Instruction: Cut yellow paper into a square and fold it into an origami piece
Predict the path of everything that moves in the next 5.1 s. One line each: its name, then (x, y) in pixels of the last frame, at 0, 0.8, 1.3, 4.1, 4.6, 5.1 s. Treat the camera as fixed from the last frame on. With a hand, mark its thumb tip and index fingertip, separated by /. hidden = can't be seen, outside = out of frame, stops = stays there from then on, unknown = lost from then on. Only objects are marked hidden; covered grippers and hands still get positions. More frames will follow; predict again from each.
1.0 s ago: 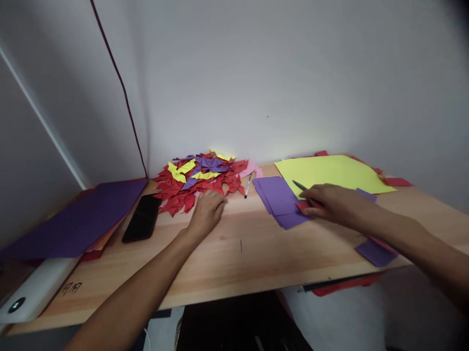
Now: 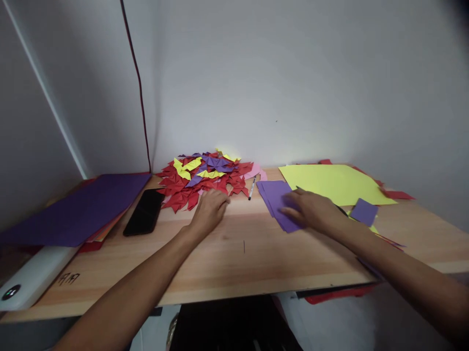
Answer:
large yellow paper sheet: (333, 184) (333, 184) (335, 184) (321, 179) (301, 163) (248, 215)
black scissors: (320, 205) (318, 207) (323, 215) stops
left hand: (225, 203)/(229, 205) (225, 204)/(230, 206) (225, 204)/(229, 205) (223, 203)/(228, 206) (221, 201)/(228, 198) (222, 234)/(245, 222)
right hand: (284, 207)/(288, 202) (309, 198)/(309, 197) (290, 185)/(302, 187) (269, 167)/(271, 168) (290, 139)/(291, 142) (256, 246)/(251, 255)

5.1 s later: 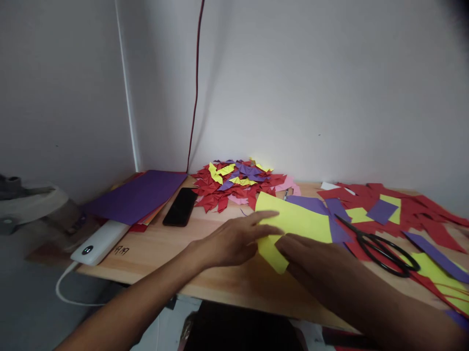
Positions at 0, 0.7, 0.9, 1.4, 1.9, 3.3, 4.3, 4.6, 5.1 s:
large yellow paper sheet: (292, 226) (273, 248) (273, 256) (265, 252) (264, 271) (255, 260) (260, 262) (257, 264) (256, 264)
left hand: (255, 241)/(281, 234) (236, 277)/(245, 279) (234, 276)/(230, 292) (229, 260)/(227, 267) (226, 280)/(213, 241) (230, 289)/(225, 297) (256, 287)/(238, 245) (246, 280)/(236, 246) (212, 291)/(221, 277)
right hand: (291, 262)/(285, 269) (319, 296)/(315, 300) (314, 276)/(317, 283) (302, 247)/(294, 249) (302, 258)/(305, 268) (282, 241)/(292, 250) (284, 240)/(293, 249) stops

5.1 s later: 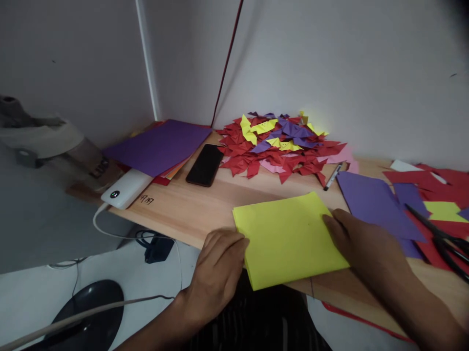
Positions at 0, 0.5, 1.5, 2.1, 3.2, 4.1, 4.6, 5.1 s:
left hand: (237, 257)/(251, 248) (231, 254)/(245, 249) (239, 248)/(253, 237) (241, 245)/(251, 240) (238, 237)/(248, 234) (243, 243)/(246, 249) (278, 244)/(271, 219) (284, 247)/(290, 224)

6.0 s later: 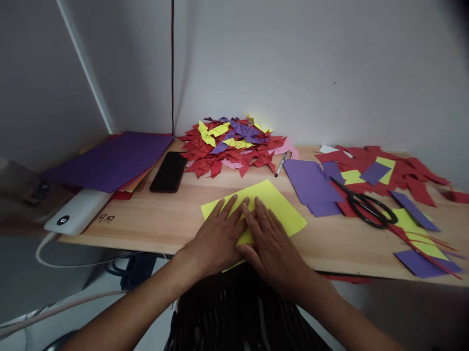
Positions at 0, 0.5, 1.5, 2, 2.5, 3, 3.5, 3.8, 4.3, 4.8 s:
large yellow paper sheet: (253, 219) (250, 220) (250, 217) (247, 217) (245, 229) (244, 252) (256, 240) (250, 228) (249, 226) (248, 223)
left hand: (254, 247)/(258, 212) (256, 247)/(266, 224) (245, 278)/(265, 255) (240, 265)/(255, 257) (250, 269)/(260, 269) (239, 172)/(235, 185) (251, 189)/(252, 192) (278, 236)/(275, 208) (259, 206)/(259, 188) (264, 208)/(264, 187)
right hand: (238, 244)/(241, 207) (287, 246)/(292, 212) (284, 256)/(284, 223) (272, 270)/(266, 235) (264, 258)/(252, 256) (287, 245)/(304, 271) (283, 229)/(308, 245) (282, 226)/(293, 247) (281, 225)/(288, 243) (339, 218)/(341, 227)

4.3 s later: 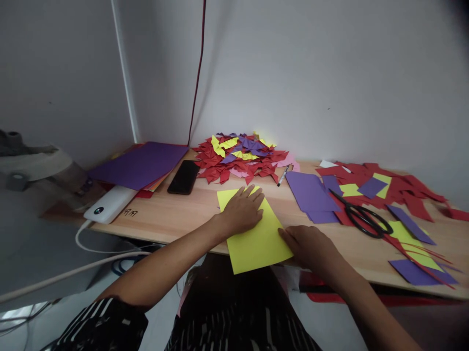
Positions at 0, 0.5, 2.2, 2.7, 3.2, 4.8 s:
black scissors: (360, 216) (360, 216) (315, 313) (300, 310) (304, 311) (298, 307)
left hand: (263, 210)/(264, 195) (267, 212)/(267, 195) (228, 273)/(238, 255) (231, 266)/(238, 258) (233, 263)/(239, 253) (234, 257)/(238, 254)
right hand: (282, 228)/(289, 247) (335, 224)/(338, 233) (309, 311)/(295, 332) (315, 310)/(283, 329) (325, 308)/(275, 319) (317, 303)/(272, 323)

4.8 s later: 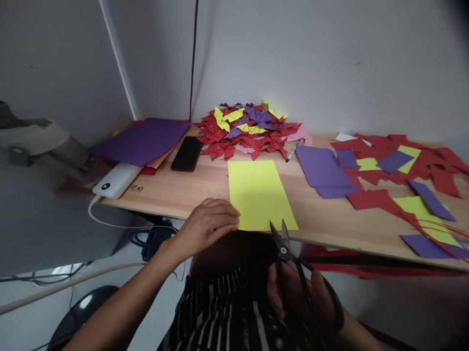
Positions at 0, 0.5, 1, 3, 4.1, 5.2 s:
large yellow paper sheet: (259, 195) (260, 193) (262, 193) (248, 203) (250, 209) (243, 205)
black scissors: (299, 273) hidden hidden hidden (326, 282) (320, 276)
left hand: (238, 229)/(242, 226) (237, 222)/(240, 222) (236, 218)/(241, 220) (200, 236)/(208, 228) (235, 228)/(231, 202) (227, 226)/(223, 198)

